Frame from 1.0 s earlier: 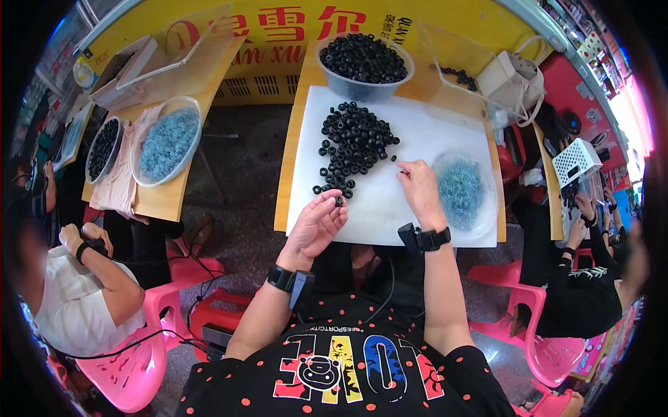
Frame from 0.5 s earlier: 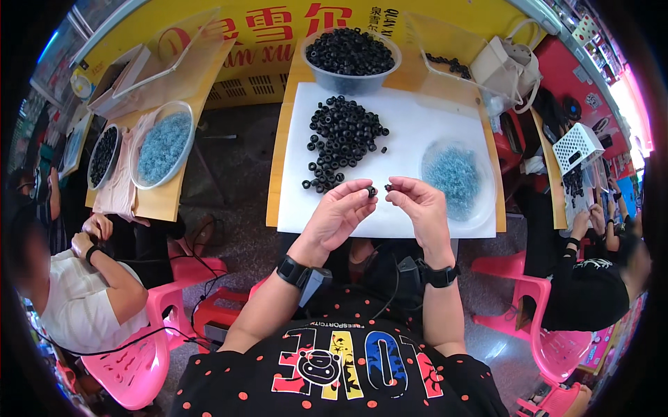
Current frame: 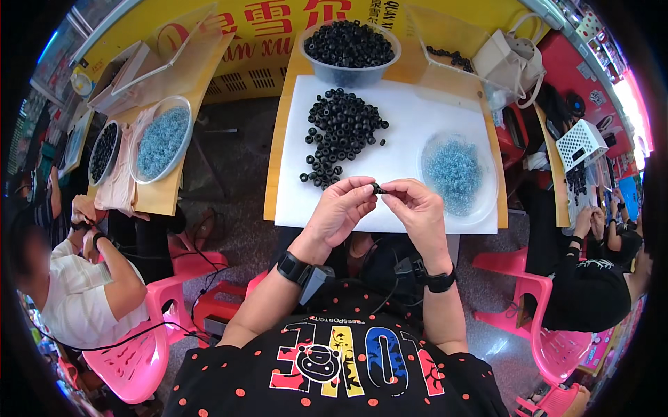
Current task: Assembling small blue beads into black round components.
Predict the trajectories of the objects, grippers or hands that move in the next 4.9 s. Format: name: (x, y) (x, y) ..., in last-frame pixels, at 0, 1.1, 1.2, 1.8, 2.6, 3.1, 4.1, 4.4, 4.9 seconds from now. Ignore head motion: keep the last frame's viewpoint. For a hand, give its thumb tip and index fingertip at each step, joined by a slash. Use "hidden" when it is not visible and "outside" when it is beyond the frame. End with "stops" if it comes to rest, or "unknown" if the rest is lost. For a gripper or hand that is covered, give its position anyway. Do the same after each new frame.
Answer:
black round component: (376, 188) (375, 193) (376, 194) (373, 195) hidden hidden hidden hidden (378, 202)
left hand: (367, 188)/(372, 181) (366, 192)/(373, 187) (366, 193)/(373, 187) (365, 194)/(371, 186) (367, 204)/(371, 180) (365, 205)/(375, 189) (375, 197)/(374, 187) (374, 204)/(378, 193) (378, 206)/(382, 187)
right hand: (386, 197)/(385, 188) (388, 200)/(387, 192) (386, 202)/(386, 194) (379, 205)/(380, 198) (375, 213)/(369, 194) (371, 214)/(368, 199) (387, 205)/(385, 195) (383, 209)/(383, 200) (387, 206)/(385, 202)

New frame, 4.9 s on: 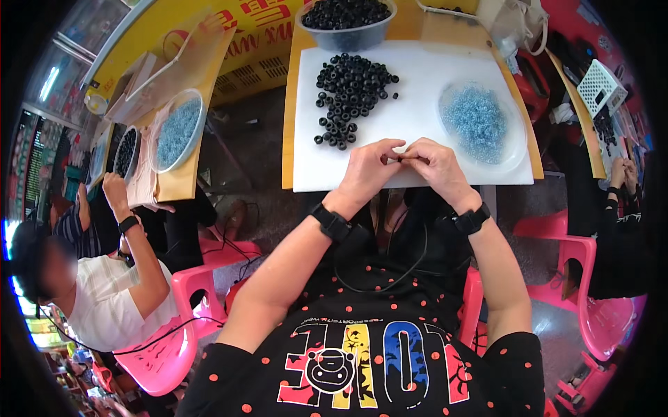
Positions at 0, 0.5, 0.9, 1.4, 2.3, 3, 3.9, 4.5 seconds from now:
left hand: (401, 163)/(402, 142) (402, 159)/(402, 141) (399, 160)/(405, 142) (388, 152)/(386, 136) (393, 157)/(394, 155) (385, 152)/(391, 147) (388, 158)/(394, 151) (389, 159)/(391, 155)
right hand: (410, 161)/(408, 157) (408, 156)/(408, 152) (410, 159)/(408, 155) (413, 154)/(412, 150) (387, 99)/(390, 92) (449, 153)/(447, 143) (515, 127)/(513, 120) (516, 127)/(516, 119)

